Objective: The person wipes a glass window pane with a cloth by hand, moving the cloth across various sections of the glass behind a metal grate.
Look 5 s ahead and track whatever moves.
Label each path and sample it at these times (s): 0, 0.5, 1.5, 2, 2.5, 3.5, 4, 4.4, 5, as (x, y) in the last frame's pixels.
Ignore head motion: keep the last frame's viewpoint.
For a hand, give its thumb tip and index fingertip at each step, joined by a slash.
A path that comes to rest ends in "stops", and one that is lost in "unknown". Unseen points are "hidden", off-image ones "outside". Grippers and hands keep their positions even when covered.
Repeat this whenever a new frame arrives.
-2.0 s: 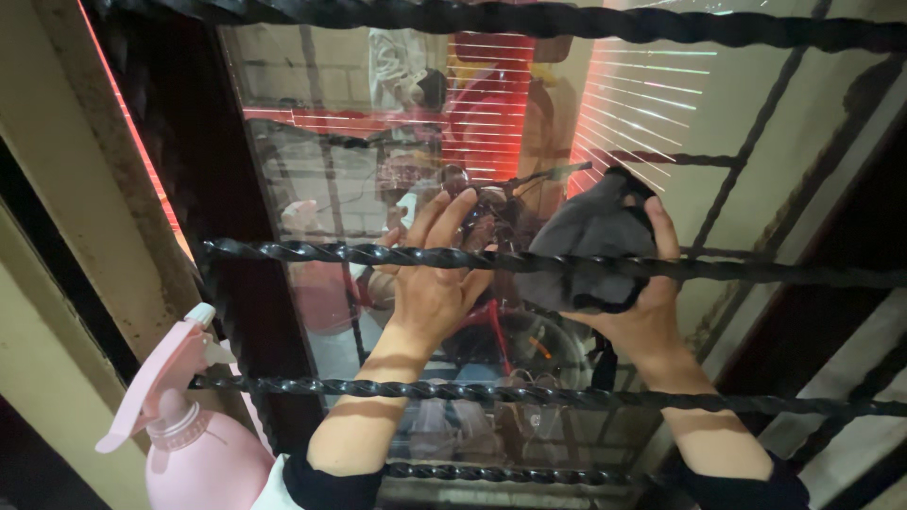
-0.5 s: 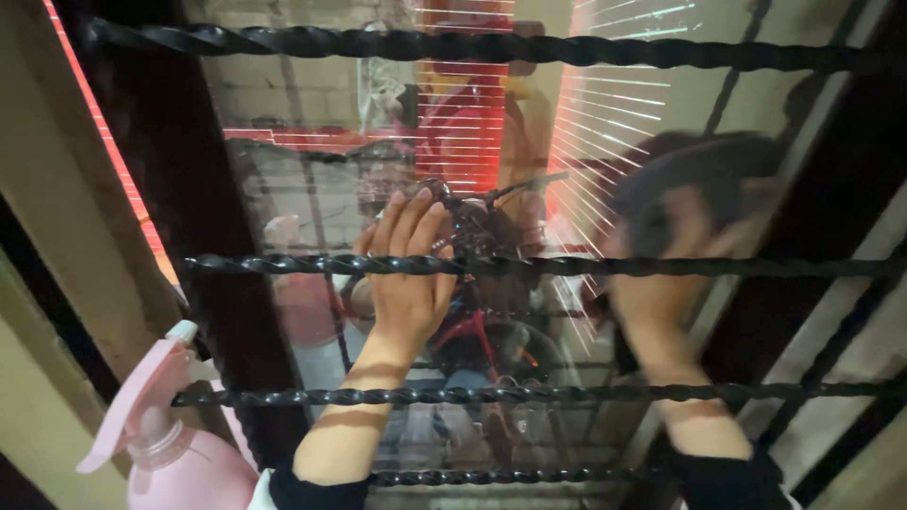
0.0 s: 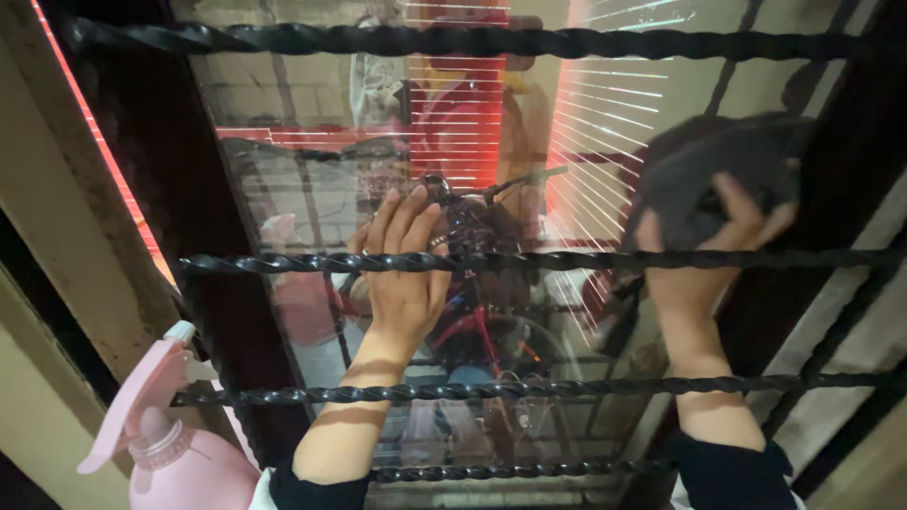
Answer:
dark gray cleaning cloth: (716, 184) (558, 242) (485, 323) (595, 217) (667, 196) (658, 199) (582, 225) (598, 219) (589, 232)
left hand: (442, 248)/(433, 207) (442, 247)/(436, 210) (445, 247)/(438, 217) (450, 245)/(442, 215) (453, 251)/(445, 220) (446, 246)/(444, 219) (540, 337)/(570, 326) (546, 340)/(564, 318) (475, 279)/(485, 250)
right hand: (650, 217)/(711, 184) (540, 308)/(539, 269) (506, 336)/(460, 345) (550, 269)/(586, 234) (619, 225)/(690, 212) (599, 238)/(673, 211) (538, 284)/(586, 241) (553, 266)/(604, 233) (549, 279)/(602, 236)

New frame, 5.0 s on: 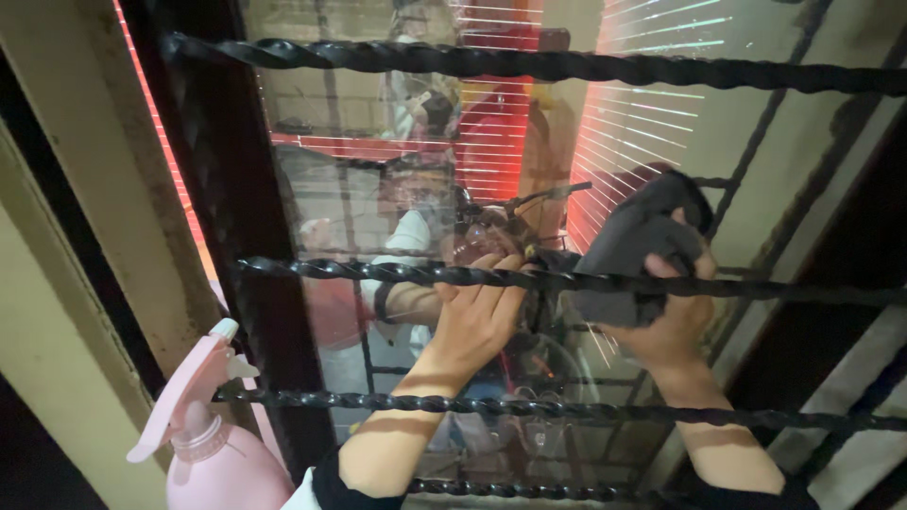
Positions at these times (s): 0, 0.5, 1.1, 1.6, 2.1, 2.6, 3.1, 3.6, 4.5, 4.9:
dark gray cleaning cloth: (635, 255) (594, 286) (620, 272) (580, 270) (575, 257) (456, 173) (442, 145) (552, 180) (439, 250) (581, 330)
left hand: (515, 295)/(527, 267) (521, 306)/(547, 271) (532, 324)/(548, 272) (574, 346)/(615, 335) (616, 309)/(633, 250) (489, 201)/(463, 152) (502, 167)/(445, 111) (599, 241)/(584, 156) (495, 289)/(476, 236) (589, 383)/(637, 375)
right hand: (590, 299)/(650, 259) (552, 334)/(574, 312) (555, 318)/(567, 295) (559, 335)/(624, 240) (597, 333)/(652, 266) (716, 238)/(758, 200) (720, 229)/(793, 185) (748, 238)/(796, 200) (707, 240)/(775, 195) (707, 240)/(778, 196)

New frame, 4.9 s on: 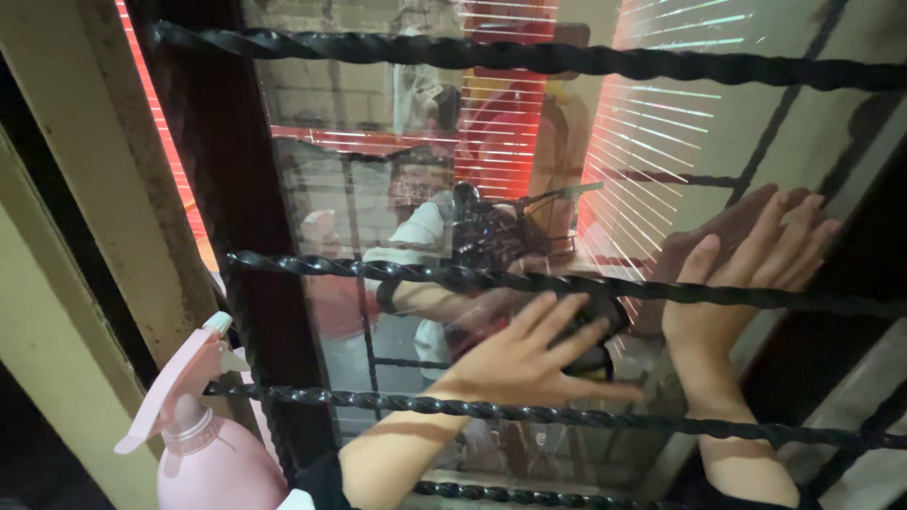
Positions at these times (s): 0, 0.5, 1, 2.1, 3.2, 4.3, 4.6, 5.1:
dark gray cleaning cloth: (574, 326) (329, 184) (344, 290) (325, 164) (332, 133) (358, 172) (328, 203) (405, 312)
left hand: (580, 379)/(629, 373) (367, 194)/(318, 153) (395, 298)/(325, 268) (376, 159)/(303, 128) (395, 131)/(315, 104) (420, 187)/(357, 143) (395, 224)/(314, 175) (436, 377)/(435, 287)
right hand: (706, 236)/(781, 193) (703, 235)/(779, 192) (703, 238)/(781, 194) (702, 245)/(781, 199) (717, 252)/(733, 223) (705, 254)/(709, 231) (697, 253)/(702, 229) (700, 249)/(707, 222)

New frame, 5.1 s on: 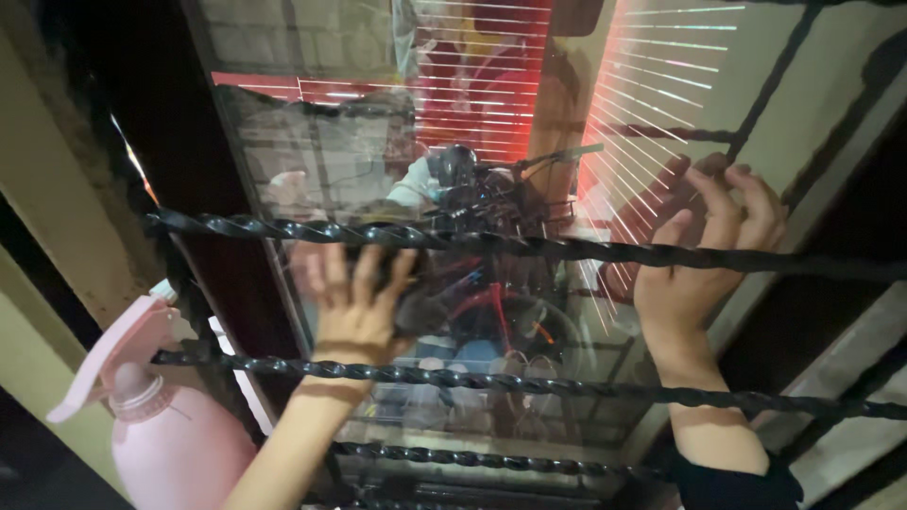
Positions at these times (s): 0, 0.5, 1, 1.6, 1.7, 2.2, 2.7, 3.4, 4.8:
dark gray cleaning cloth: (380, 276) (576, 179) (390, 102) (301, 214) (345, 247) (536, 214) (494, 230) (799, 182) (759, 108)
left hand: (413, 342)/(410, 250) (611, 214)/(601, 147) (470, 142)/(401, 67) (390, 245)/(300, 186) (418, 293)/(350, 223) (544, 259)/(564, 208) (413, 240)/(378, 196) (422, 235)/(386, 206) (430, 237)/(407, 204)
right hand: (682, 211)/(691, 182) (685, 218)/(694, 188) (682, 225)/(691, 189) (677, 220)/(691, 182) (682, 220)/(697, 179) (514, 319)/(511, 278) (481, 319)/(435, 282) (704, 189)/(807, 141) (657, 148)/(748, 83)

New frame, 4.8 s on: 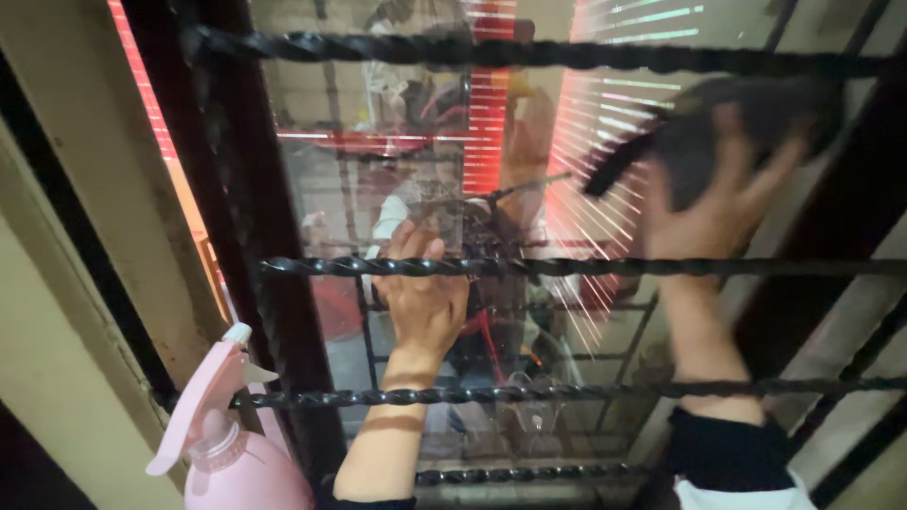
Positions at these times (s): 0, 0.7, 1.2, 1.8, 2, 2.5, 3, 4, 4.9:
dark gray cleaning cloth: (737, 139) (703, 331) (736, 176) (597, 265) (593, 347) (752, 373) (576, 210) outside (517, 67)
left hand: (456, 269)/(439, 240) (465, 270)/(457, 246) (459, 269)/(451, 247) (466, 275)/(453, 248) (489, 286)/(474, 241) outside/(573, 483) (544, 308)/(559, 249) (418, 46)/outside (538, 137)/(561, 93)
right hand: (652, 176)/(726, 119) (646, 386)/(667, 325) (648, 203)/(727, 157) (565, 320)/(574, 265) (616, 393)/(557, 367) (757, 401)/(726, 413) (580, 227)/(594, 165) (774, 106)/(850, 43) (706, 138)/(744, 73)

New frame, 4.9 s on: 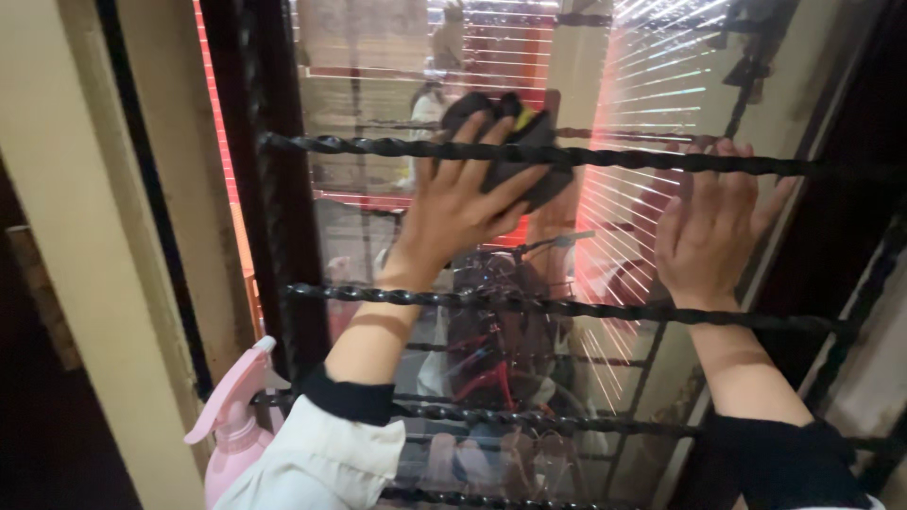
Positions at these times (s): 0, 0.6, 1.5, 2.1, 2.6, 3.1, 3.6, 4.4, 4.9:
dark gray cleaning cloth: (507, 144) (330, 100) (353, 101) (358, 101) (358, 104) (483, 143) (610, 259) (559, 201) (586, 246)
left hand: (526, 197)/(540, 163) (362, 129)/(333, 93) (390, 126)/(349, 87) (397, 127)/(357, 90) (393, 130)/(356, 94) (504, 193)/(501, 152) (580, 291)/(610, 254) (559, 256)/(575, 219) (547, 281)/(562, 224)
right hand: (671, 202)/(693, 151) (697, 192)/(714, 157) (690, 190)/(708, 154) (682, 183)/(753, 128) (690, 173)/(756, 119) (683, 185)/(723, 127) (670, 209)/(687, 150) (673, 200)/(693, 156) (552, 286)/(537, 246)

